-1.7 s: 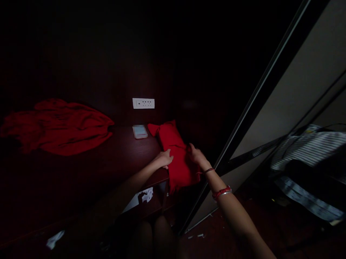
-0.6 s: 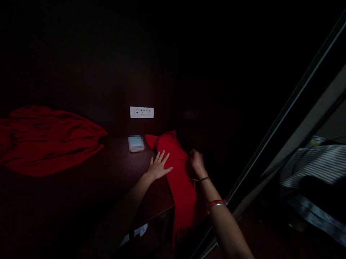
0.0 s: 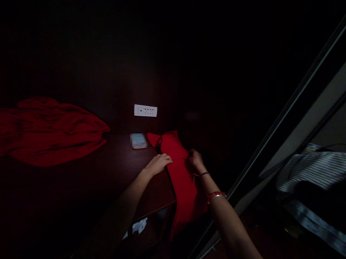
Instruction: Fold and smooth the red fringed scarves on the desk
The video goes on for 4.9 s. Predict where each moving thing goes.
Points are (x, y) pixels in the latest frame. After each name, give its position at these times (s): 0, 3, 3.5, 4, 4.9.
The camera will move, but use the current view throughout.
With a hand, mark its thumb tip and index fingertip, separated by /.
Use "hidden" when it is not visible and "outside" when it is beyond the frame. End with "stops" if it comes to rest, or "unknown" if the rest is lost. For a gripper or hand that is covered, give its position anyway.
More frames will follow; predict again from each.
red fringed scarf: (183, 175) (173, 156) (172, 158) (175, 163) (176, 162)
right hand: (190, 158)/(188, 153) (170, 135)/(170, 131) (167, 135)/(166, 132) (172, 140)/(174, 141) (175, 142)/(177, 135)

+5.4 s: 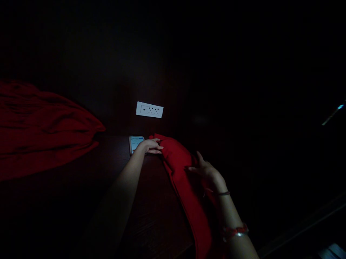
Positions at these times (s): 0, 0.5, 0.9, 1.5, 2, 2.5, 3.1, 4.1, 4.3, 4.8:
red fringed scarf: (185, 180) (188, 179) (188, 183) (192, 194) (191, 193) (191, 194) (193, 194) (194, 192) (196, 195) (194, 192)
left hand: (163, 148)/(162, 140) (161, 144)/(161, 140) (179, 160)/(178, 149) (177, 174)/(182, 175) (170, 179)/(174, 180) (170, 177)/(176, 177) (171, 181)/(178, 181) (179, 219)/(192, 208) (182, 221)/(194, 208) (170, 173)/(176, 168)
right hand: (187, 170)/(196, 154) (187, 195)/(186, 194) (182, 174)/(187, 164) (198, 168)/(195, 166) (199, 166)/(196, 164) (197, 169)/(195, 171) (202, 165)/(199, 164) (218, 196)/(210, 188) (220, 194)/(214, 191) (194, 151)/(192, 152)

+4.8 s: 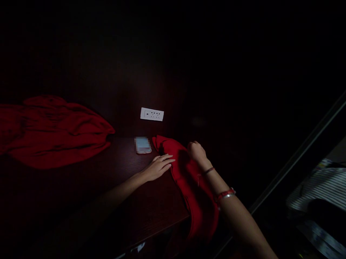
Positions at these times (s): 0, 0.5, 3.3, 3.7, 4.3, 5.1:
red fringed scarf: (191, 181) (180, 168) (177, 166) (175, 161) (169, 152) (169, 152)
left hand: (170, 165)/(175, 161) (158, 147)/(158, 146) (159, 146)/(161, 143) (143, 141)/(144, 137) (81, 159)/(76, 150) (50, 152)/(31, 147)
right hand: (190, 148)/(189, 149) (162, 147)/(164, 145) (167, 147)/(165, 148) unknown

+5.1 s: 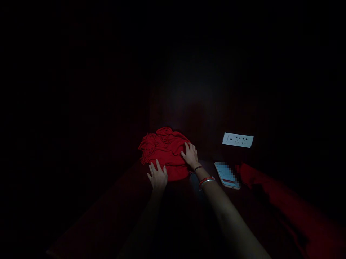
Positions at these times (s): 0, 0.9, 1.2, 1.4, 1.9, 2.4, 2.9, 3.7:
red fringed scarf: (169, 152) (170, 154) (172, 155) (173, 154) (173, 154) (170, 155) (190, 154) (194, 169)
left hand: (164, 167)/(157, 161) (161, 165)/(152, 159) (163, 164)/(153, 158) (165, 164)/(156, 157) (171, 166)/(163, 157) (169, 165)/(160, 157) (171, 165)/(162, 155) (189, 185)/(183, 161)
right hand: (182, 152)/(186, 144) (197, 149)/(193, 145) (207, 170)/(202, 166) (201, 181)/(201, 169) (189, 150)/(194, 142) (188, 145)/(185, 143) (223, 144)/(219, 145) (207, 168)/(203, 157)

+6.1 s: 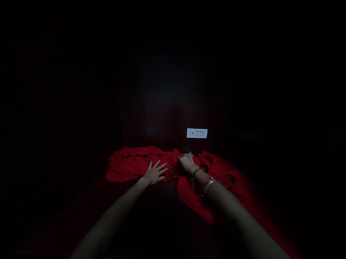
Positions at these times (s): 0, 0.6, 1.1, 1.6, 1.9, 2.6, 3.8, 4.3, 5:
red fringed scarf: (208, 180) (212, 181) (212, 182) (216, 184) (227, 181) (215, 176) stops
red fringed scarf: (135, 164) (125, 165) (131, 164) (132, 163) (136, 163) (128, 164) (134, 151) stops
left hand: (165, 175)/(168, 167) (145, 162)/(145, 161) (155, 166)/(158, 161) (161, 165)/(165, 157) (162, 165)/(165, 159) (128, 157)/(124, 148) (135, 152)/(134, 145) (134, 151)/(134, 143) unknown
right hand: (182, 160)/(179, 158) (232, 128)/(228, 129) (191, 176)/(188, 177) (216, 147)/(214, 147) (186, 165)/(184, 160) (134, 162)/(140, 152) (138, 152)/(144, 145) stops

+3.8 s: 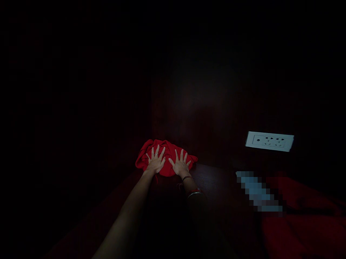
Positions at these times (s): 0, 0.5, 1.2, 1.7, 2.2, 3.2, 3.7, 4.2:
red fringed scarf: (303, 239) (303, 239) (303, 239) (303, 239) (303, 239) (303, 239) (320, 235) (253, 241)
red fringed scarf: (165, 157) (165, 156) (165, 156) (166, 154) (165, 156) (163, 182) stops
right hand: (169, 158)/(176, 150) (169, 158)/(176, 150) (168, 156)/(175, 147) (168, 156)/(174, 146) (173, 156)/(181, 147) (204, 223)/(212, 193) outside outside/(272, 232)

